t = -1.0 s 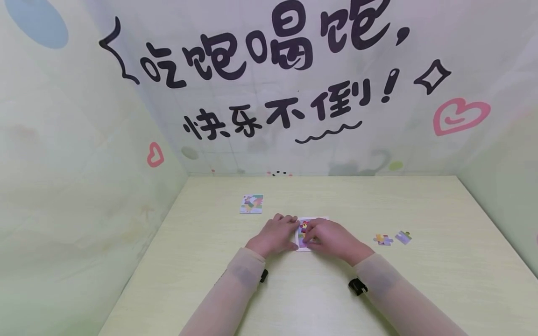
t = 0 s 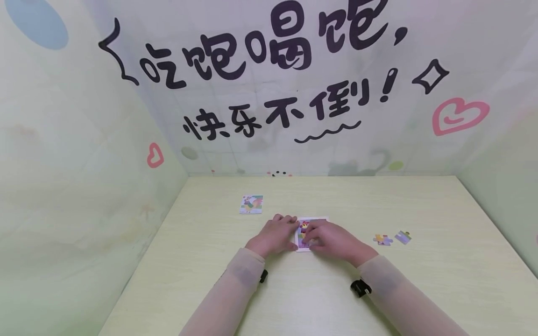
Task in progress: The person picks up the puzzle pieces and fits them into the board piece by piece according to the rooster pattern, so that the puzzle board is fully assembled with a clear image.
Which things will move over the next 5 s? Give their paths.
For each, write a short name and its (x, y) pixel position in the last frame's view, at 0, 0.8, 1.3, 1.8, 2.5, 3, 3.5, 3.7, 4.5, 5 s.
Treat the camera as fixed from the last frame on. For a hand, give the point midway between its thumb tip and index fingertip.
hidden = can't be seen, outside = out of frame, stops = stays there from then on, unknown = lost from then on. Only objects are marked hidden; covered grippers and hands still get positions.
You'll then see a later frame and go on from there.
yellow and purple edge puzzle piece: (382, 240) (382, 240) (382, 240) (382, 240) (382, 240) (385, 238) (384, 238) (384, 239) (380, 237) (369, 236)
right hand: (309, 248) (328, 241) (345, 242) (360, 239) (375, 241) (383, 241) (386, 242) (386, 243) (382, 241) (371, 240)

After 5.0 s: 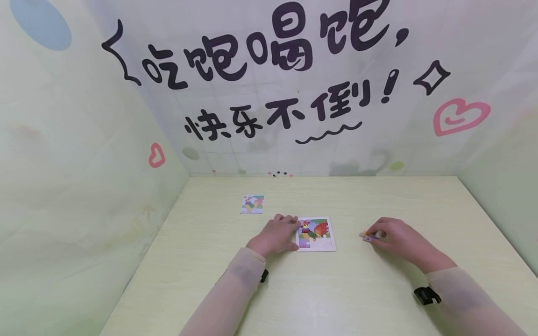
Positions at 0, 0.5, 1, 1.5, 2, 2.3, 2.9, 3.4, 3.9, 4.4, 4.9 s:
yellow and purple edge puzzle piece: (369, 237) (359, 237) (345, 239) (330, 240) (319, 241) (317, 242) stops
right hand: (370, 241) (361, 242) (348, 243) (331, 243) (322, 247) (320, 248) (318, 247) (319, 248) (322, 249) (336, 249) (353, 248)

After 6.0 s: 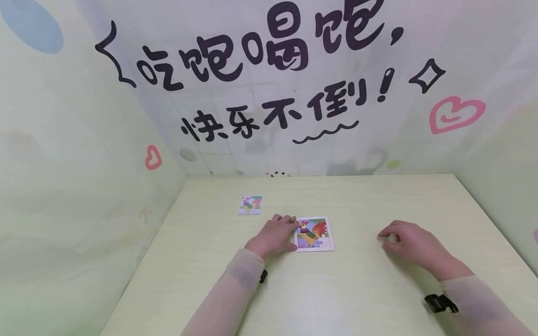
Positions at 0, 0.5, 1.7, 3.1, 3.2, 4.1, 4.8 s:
purple corner puzzle piece with green tab: hidden (402, 235) (389, 237) (333, 241) (329, 242) (323, 242) (322, 243)
right hand: (384, 244) (401, 241) (389, 240) (337, 245) (333, 245) (329, 247) (331, 250)

